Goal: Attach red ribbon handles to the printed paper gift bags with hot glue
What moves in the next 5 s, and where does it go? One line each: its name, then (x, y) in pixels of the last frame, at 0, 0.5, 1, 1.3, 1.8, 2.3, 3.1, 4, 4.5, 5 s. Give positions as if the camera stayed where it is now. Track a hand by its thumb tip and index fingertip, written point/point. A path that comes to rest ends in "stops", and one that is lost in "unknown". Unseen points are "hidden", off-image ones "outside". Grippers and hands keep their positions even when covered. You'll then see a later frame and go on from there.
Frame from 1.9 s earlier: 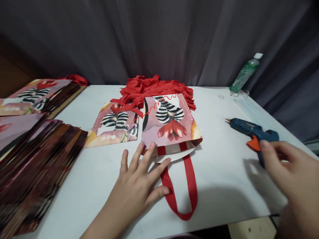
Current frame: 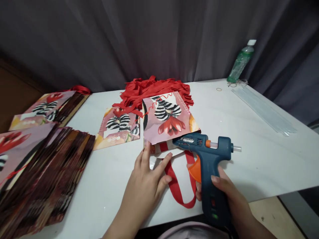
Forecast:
blue hot glue gun: (209, 159) (202, 154) (198, 154) (195, 152) (195, 151) (195, 151) (195, 151) (203, 154) (209, 158) (211, 167)
left hand: (166, 171)/(170, 155) (164, 172)/(170, 154) (165, 179)/(164, 159) (162, 175)/(165, 158) (159, 173)/(164, 158) (161, 176)/(165, 160) (162, 177)/(165, 158) (165, 178)/(166, 158) (168, 179)/(168, 157) (170, 181)/(170, 157)
right hand: (210, 172)/(199, 162) (200, 175)/(187, 166) (198, 177)/(186, 166) (198, 177)/(186, 168) (192, 161)/(183, 164) (193, 166)/(185, 166) (192, 166)/(185, 166) (198, 170)/(193, 169) (202, 174)/(198, 165) (200, 182)/(200, 172)

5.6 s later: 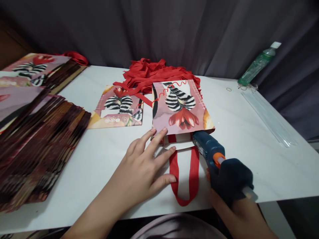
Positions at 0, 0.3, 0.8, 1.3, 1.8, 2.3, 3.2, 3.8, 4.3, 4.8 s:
blue hot glue gun: (219, 167) (206, 166) (197, 167) (205, 166) (222, 155) (218, 155) (255, 160) (220, 162) (216, 155) (245, 139)
left hand: (173, 174)/(174, 149) (174, 174)/(175, 149) (170, 168)/(177, 147) (168, 167)/(169, 146) (164, 170)/(169, 151) (164, 169)/(169, 152) (165, 169)/(169, 151) (166, 171)/(170, 153) (171, 173)/(171, 153) (165, 168)/(169, 150)
right hand: (207, 188)/(208, 186) (208, 189)/(205, 180) (200, 189)/(200, 169) (208, 196)/(199, 176) (216, 175)/(208, 168) (213, 176)/(203, 166) (245, 175)/(234, 168) (215, 180)/(207, 167) (217, 172)/(208, 157) unknown

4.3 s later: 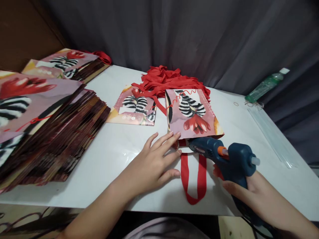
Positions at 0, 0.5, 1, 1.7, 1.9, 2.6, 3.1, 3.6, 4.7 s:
blue hot glue gun: (225, 161) (249, 152) (264, 146) (266, 142) stops
left hand: (180, 172)/(181, 154) (174, 167)/(179, 151) stops

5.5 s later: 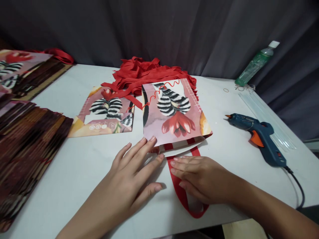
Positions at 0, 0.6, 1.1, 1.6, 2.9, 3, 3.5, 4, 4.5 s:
left hand: (157, 181)/(163, 159) (156, 181)/(163, 158) (156, 182)/(163, 159) (157, 182)/(164, 158) (158, 183)/(163, 159) (158, 184)/(163, 158) (157, 183)/(164, 158) (156, 173)/(164, 158) (169, 160)/(172, 117)
right hand: (181, 185)/(170, 172) (182, 183)/(171, 173) (181, 180)/(169, 167) (181, 178)/(170, 165) (181, 175)/(170, 163) (180, 175)/(170, 163) (203, 165)/(191, 157) (206, 162)/(197, 152) (208, 167)/(197, 155)

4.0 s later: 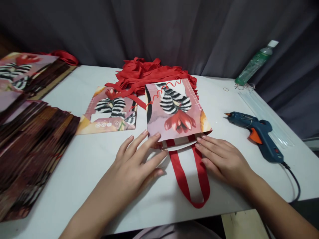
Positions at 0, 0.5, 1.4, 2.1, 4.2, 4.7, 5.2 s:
printed paper gift bag with red handle: (177, 111) (179, 111) (177, 112) (177, 113) (175, 109) (177, 114) (180, 121)
left hand: (158, 167)/(165, 153) (170, 155)/(173, 115) (170, 150)/(170, 119) (163, 136)/(170, 118) (174, 124)/(170, 115) unknown
right hand: (205, 157)/(197, 148) (207, 161)/(197, 150) (177, 183)/(167, 166) (188, 156)/(186, 139) unknown

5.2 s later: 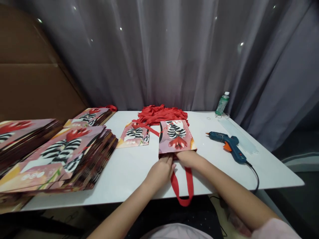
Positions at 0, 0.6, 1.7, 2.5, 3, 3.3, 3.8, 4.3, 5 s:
printed paper gift bag with red handle: (176, 137) (174, 134) (175, 134) (176, 133) (176, 135) (173, 135) (171, 134) stops
left hand: (174, 164)/(174, 156) (171, 160)/(171, 159) (178, 159)/(170, 158) (177, 156)/(171, 159) (175, 162)/(170, 154) (171, 164)/(167, 153) (171, 165)/(162, 151) (174, 161)/(164, 153) (168, 160)/(163, 158)
right hand: (172, 160)/(170, 155) (175, 160)/(172, 156) (180, 156)/(182, 158) (182, 156)/(183, 157) (179, 157)/(176, 152) (177, 156)/(173, 149) (172, 157)/(166, 148) (171, 161)/(174, 155) (172, 159)/(168, 152)

